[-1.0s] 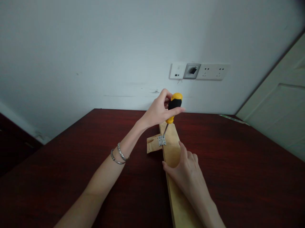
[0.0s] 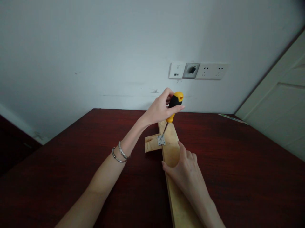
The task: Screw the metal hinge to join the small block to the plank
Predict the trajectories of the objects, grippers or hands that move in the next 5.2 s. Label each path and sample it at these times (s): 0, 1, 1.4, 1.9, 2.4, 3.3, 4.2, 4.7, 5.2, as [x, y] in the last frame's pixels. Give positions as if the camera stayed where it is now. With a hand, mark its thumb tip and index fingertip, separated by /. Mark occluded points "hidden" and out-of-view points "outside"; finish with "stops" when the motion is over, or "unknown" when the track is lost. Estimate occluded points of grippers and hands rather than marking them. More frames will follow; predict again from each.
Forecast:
left hand: [183, 108]/[176, 101] [183, 110]/[178, 103] [180, 106]/[177, 107] [185, 110]/[180, 102] [182, 109]/[181, 105] [183, 114]/[182, 104] [185, 114]/[177, 102] [183, 107]/[181, 103] [183, 110]/[178, 105]

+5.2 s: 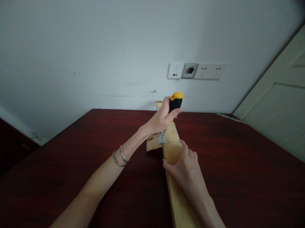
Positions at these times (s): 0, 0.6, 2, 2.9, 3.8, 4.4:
left hand: [182, 109]/[177, 104] [181, 113]/[179, 103] [180, 117]/[181, 101] [184, 118]/[180, 106] [179, 109]/[176, 96] [179, 112]/[173, 101]

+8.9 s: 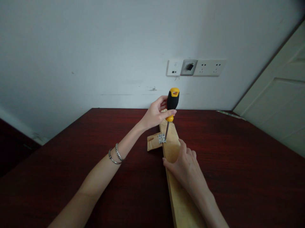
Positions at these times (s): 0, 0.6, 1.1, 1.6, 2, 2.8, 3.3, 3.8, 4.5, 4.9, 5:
left hand: [177, 113]/[173, 102] [177, 113]/[172, 102] [177, 113]/[173, 103] [177, 114]/[174, 102] [178, 114]/[175, 102] [175, 117]/[178, 109] [180, 120]/[175, 110] [177, 118]/[182, 112] [184, 121]/[182, 108] [177, 115]/[180, 108] [177, 118]/[177, 108]

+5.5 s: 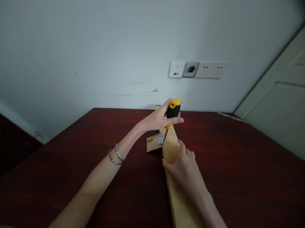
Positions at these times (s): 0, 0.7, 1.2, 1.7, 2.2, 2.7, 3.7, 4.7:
yellow and black screwdriver: [171, 120] [172, 122] [173, 120] [173, 121] [172, 120] [174, 118] [169, 112] [168, 113]
left hand: [184, 122]/[183, 105] [181, 125]/[176, 113] [179, 122]/[184, 107] [185, 123]/[180, 113] [187, 122]/[182, 111] [180, 121]/[182, 104] [174, 113]/[173, 99] [174, 114]/[174, 100]

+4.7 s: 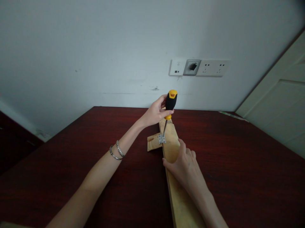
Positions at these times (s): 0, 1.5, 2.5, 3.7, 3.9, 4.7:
left hand: [174, 113]/[175, 98] [172, 111]/[178, 93] [177, 111]/[177, 95] [181, 104]/[181, 96] [179, 106]/[181, 97] [179, 112]/[178, 99]

